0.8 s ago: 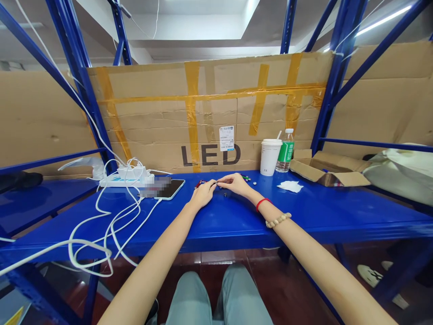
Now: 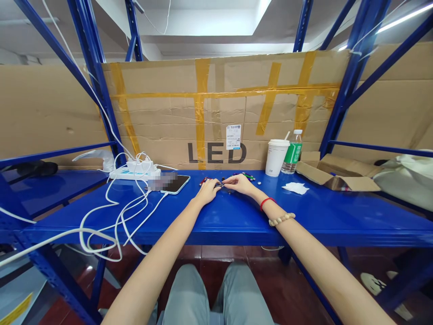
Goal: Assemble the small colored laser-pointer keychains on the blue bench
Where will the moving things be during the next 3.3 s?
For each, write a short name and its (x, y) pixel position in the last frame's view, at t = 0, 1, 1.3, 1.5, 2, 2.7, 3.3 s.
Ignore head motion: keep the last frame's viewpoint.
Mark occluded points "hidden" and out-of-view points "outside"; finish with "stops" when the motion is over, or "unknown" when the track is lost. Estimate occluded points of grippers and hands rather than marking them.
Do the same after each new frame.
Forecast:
small dark laser-pointer keychain: (220, 185) (221, 186) (222, 187) (221, 187) (227, 189) stops

